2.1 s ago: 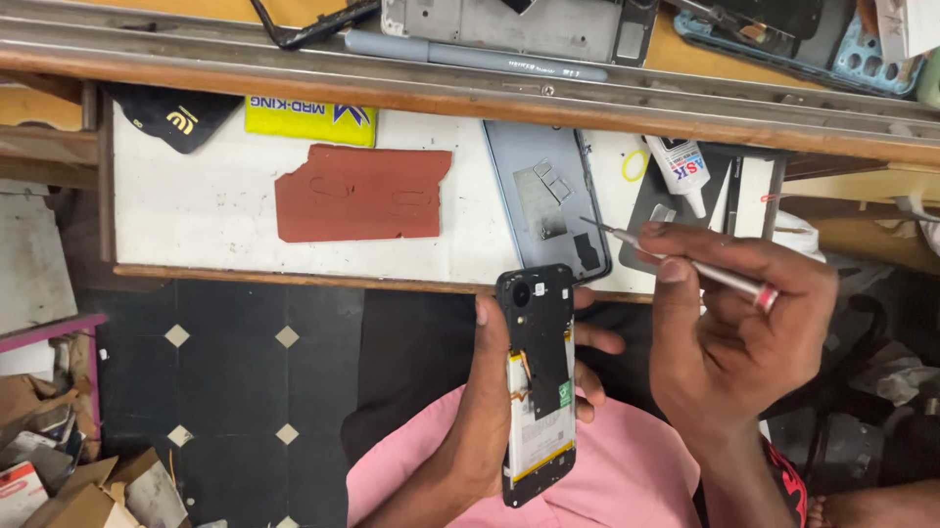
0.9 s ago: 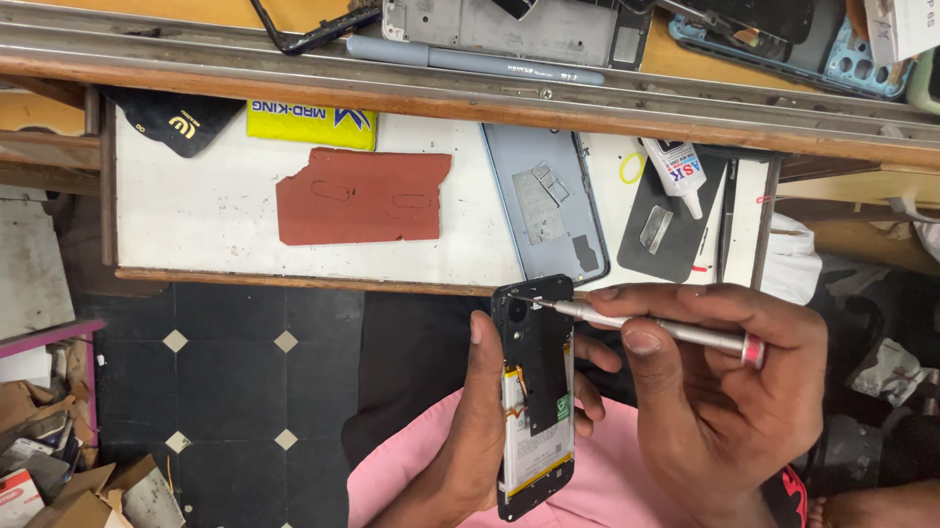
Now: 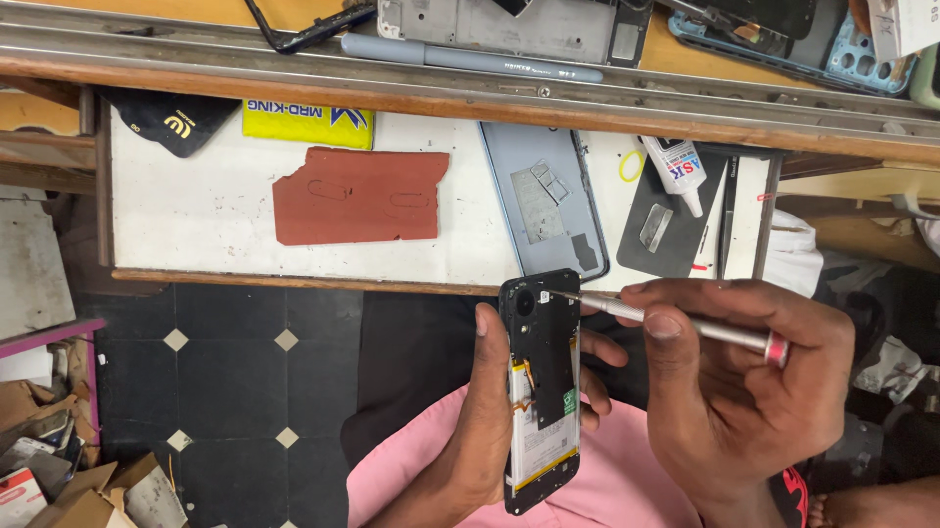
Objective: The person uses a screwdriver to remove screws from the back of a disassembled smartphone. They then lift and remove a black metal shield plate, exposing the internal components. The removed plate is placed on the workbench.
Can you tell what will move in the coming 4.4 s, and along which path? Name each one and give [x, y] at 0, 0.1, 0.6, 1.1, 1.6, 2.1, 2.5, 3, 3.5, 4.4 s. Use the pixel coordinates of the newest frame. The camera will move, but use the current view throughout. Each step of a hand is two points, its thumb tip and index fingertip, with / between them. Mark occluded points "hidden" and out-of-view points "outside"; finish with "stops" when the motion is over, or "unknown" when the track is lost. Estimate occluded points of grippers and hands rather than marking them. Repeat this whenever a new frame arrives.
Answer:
opened black smartphone: [542, 390] [542, 390] [542, 390] [533, 383] [533, 336] [544, 348] [546, 350] [548, 352] [548, 356] [561, 364]
silver screwdriver with red cap: [676, 323] [675, 319] [682, 311] [690, 290] [662, 263] [675, 283] [678, 283] [665, 291] [677, 291] [674, 297]
left hand: [465, 312]/[588, 308] [467, 312]/[589, 308] [466, 312]/[588, 306] [451, 307]/[574, 292] [442, 263]/[571, 238] [461, 272]/[590, 258] [466, 276]/[591, 260] [470, 280]/[592, 268] [474, 283]/[594, 270] [492, 291]/[626, 299]
right hand: [669, 304]/[732, 290] [669, 306]/[731, 293] [674, 297]/[738, 278] [690, 274]/[750, 268] [656, 257]/[699, 236] [673, 274]/[727, 260] [674, 275]/[731, 256] [668, 284]/[723, 262] [679, 281]/[734, 272] [676, 286]/[735, 272]

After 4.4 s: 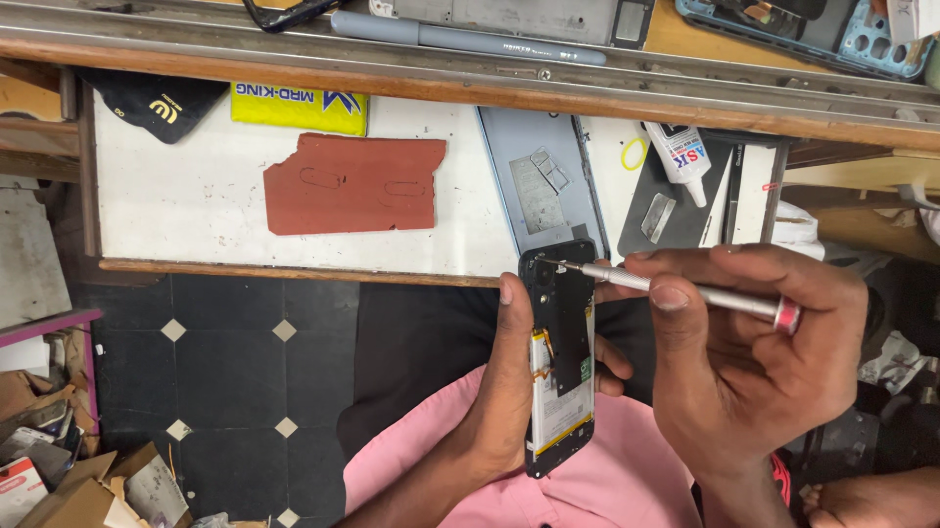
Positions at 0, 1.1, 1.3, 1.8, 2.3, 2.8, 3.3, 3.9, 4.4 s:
opened black smartphone: [560, 356] [549, 371] [548, 369] [548, 372] [546, 373] [545, 372] [546, 371] [534, 321] [537, 315]
silver screwdriver with red cap: [676, 289] [674, 251] [667, 256] [665, 261] [662, 262] [674, 262] [696, 260] [674, 243] [736, 273]
left hand: [490, 283]/[626, 290] [492, 284]/[603, 286] [494, 282]/[601, 286] [491, 283]/[598, 291] [491, 283]/[597, 293] [485, 279]/[596, 293] [487, 279]/[595, 294] [443, 255]/[572, 220] [449, 240]/[579, 214]
right hand: [678, 277]/[739, 264] [668, 241]/[739, 176] [673, 247]/[737, 180] [670, 260]/[734, 188] [656, 268]/[725, 200] [679, 253]/[747, 211] [697, 244]/[765, 214] [667, 236]/[722, 203] [718, 262]/[780, 238]

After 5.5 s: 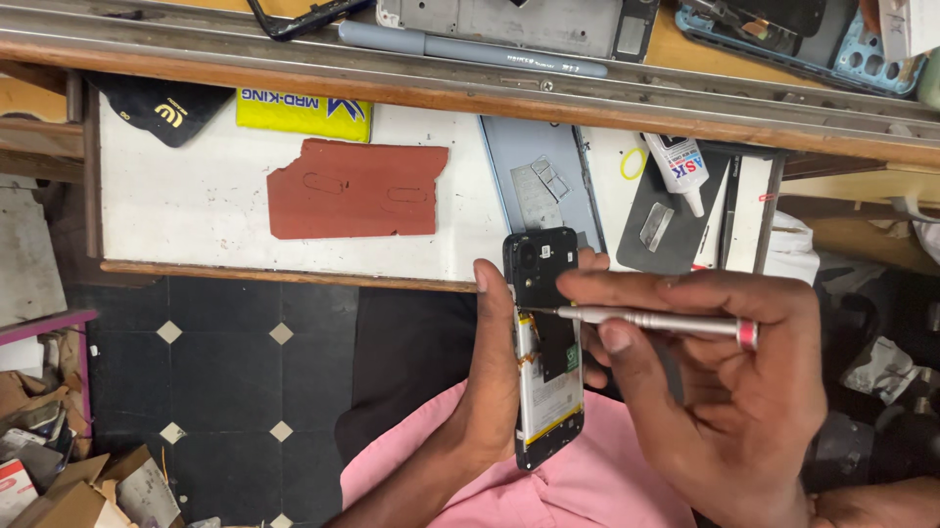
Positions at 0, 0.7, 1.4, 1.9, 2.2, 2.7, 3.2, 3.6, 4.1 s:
silver screwdriver with red cap: [643, 320] [656, 317] [643, 309] [658, 312] [652, 311] [651, 313] [646, 324] [648, 312] [735, 317]
right hand: [621, 326]/[681, 282] [647, 318]/[733, 238] [635, 318]/[714, 233] [651, 298]/[722, 255] [651, 303]/[719, 260] [648, 306]/[720, 260] [634, 329]/[704, 265] [647, 315]/[708, 258] [750, 291]/[780, 270]

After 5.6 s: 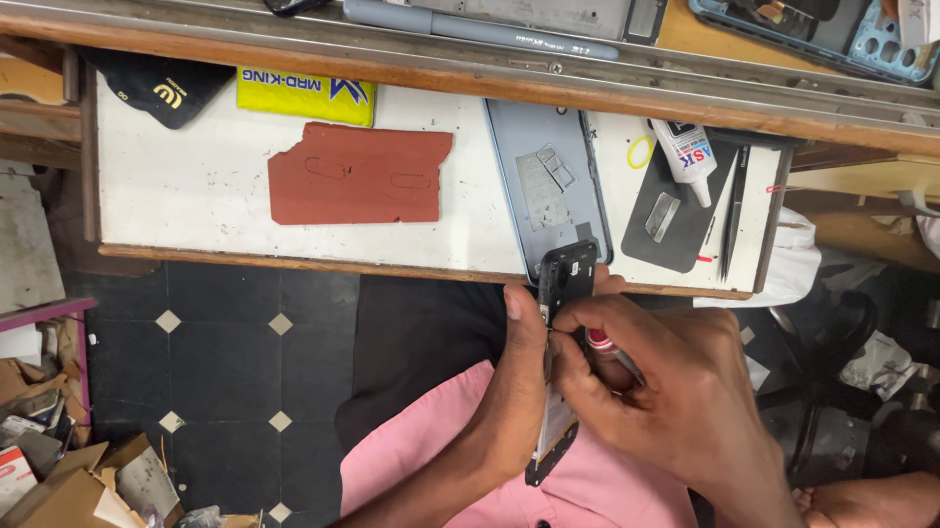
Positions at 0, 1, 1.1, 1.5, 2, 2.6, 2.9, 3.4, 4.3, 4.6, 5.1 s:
opened black smartphone: [555, 393] [555, 397] [552, 397] [553, 365] [557, 398] [558, 399] [558, 371] [564, 372] [560, 370] stops
silver screwdriver with red cap: [620, 356] [602, 340] [595, 334] [626, 334] [605, 331] [604, 343] [631, 308] [687, 329] [668, 312] [681, 325] [691, 319]
left hand: [508, 301]/[600, 299] [516, 288]/[599, 305] [516, 283]/[592, 323] [504, 270]/[608, 284] [521, 280]/[595, 320] [524, 280]/[593, 317] [507, 279]/[608, 303] [485, 261]/[622, 301] [487, 267]/[610, 293] [481, 261]/[609, 287] [481, 262]/[605, 286]
right hand: [564, 349]/[572, 325] [558, 329]/[564, 321] [554, 328]/[565, 322] [567, 326]/[575, 305] [563, 324]/[572, 316] [562, 334]/[574, 316] [602, 294]/[607, 287] [690, 317]/[771, 298] [656, 322]/[737, 256] [672, 314]/[754, 272] [688, 307]/[769, 270]

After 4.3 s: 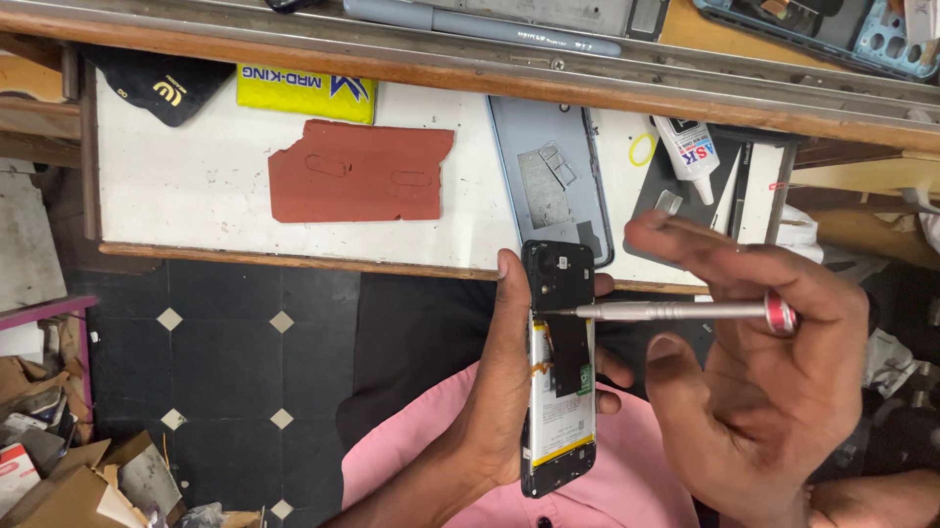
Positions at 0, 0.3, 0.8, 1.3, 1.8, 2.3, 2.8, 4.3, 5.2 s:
opened black smartphone: [561, 368] [557, 366] [556, 364] [552, 366] [551, 376] [551, 373] [554, 378] [541, 371] [557, 391]
silver screwdriver with red cap: [670, 311] [684, 324] [693, 318] [808, 307] [769, 328] [756, 362] [772, 344] [688, 401] [794, 352]
left hand: [488, 265]/[612, 291] [482, 259]/[611, 285] [483, 260]/[607, 284] [472, 259]/[628, 278] [456, 265]/[624, 302] [462, 289]/[618, 299] [468, 294]/[619, 325] [422, 268]/[597, 301] [434, 292]/[631, 344]
right hand: [658, 320]/[740, 255] [674, 313]/[757, 270] [690, 305]/[772, 269] [827, 304]/[875, 262] [784, 309]/[830, 294] [744, 336]/[835, 315] [778, 330]/[848, 286] [702, 451]/[673, 400] [814, 368]/[816, 349]

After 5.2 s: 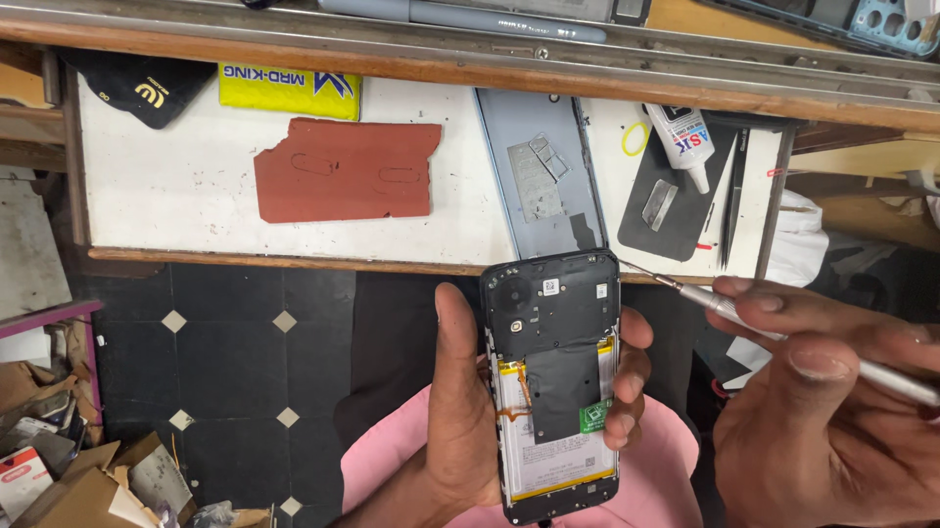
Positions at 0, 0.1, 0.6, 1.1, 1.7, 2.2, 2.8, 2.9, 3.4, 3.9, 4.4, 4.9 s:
opened black smartphone: [552, 386] [553, 386] [566, 395] [560, 404] [529, 393] [531, 397] [545, 384] [546, 385] [554, 381] [547, 387] stops
silver screwdriver with red cap: [793, 342] [794, 343] [803, 339] [823, 257] [696, 230] [756, 258] [740, 341] [740, 346] [710, 372] [736, 330] [735, 309] [713, 303]
small thin metal blade: [658, 204] [658, 204] [658, 204] [658, 204] [657, 197] [677, 228] [618, 308] [619, 312] [615, 306] [617, 310] [626, 319] [624, 322]
left hand: [427, 289]/[626, 337] [430, 287]/[629, 332] [482, 307]/[625, 363] [468, 297]/[623, 383] [442, 292]/[602, 346] [433, 293]/[613, 350] [448, 315]/[594, 327] [450, 313]/[597, 329] [465, 324]/[604, 330] [454, 308]/[599, 330] [455, 302]/[605, 313] [455, 298]/[602, 297]
right hand: [814, 358]/[816, 338] [814, 357]/[817, 338] [817, 343]/[771, 348] [880, 230]/[887, 184] [653, 230]/[689, 180] [679, 234]/[701, 230] [639, 321]/[654, 301] [638, 321]/[653, 301] [626, 317]/[645, 298] [633, 313]/[648, 293] [639, 313]/[647, 294] [636, 312]/[635, 302]

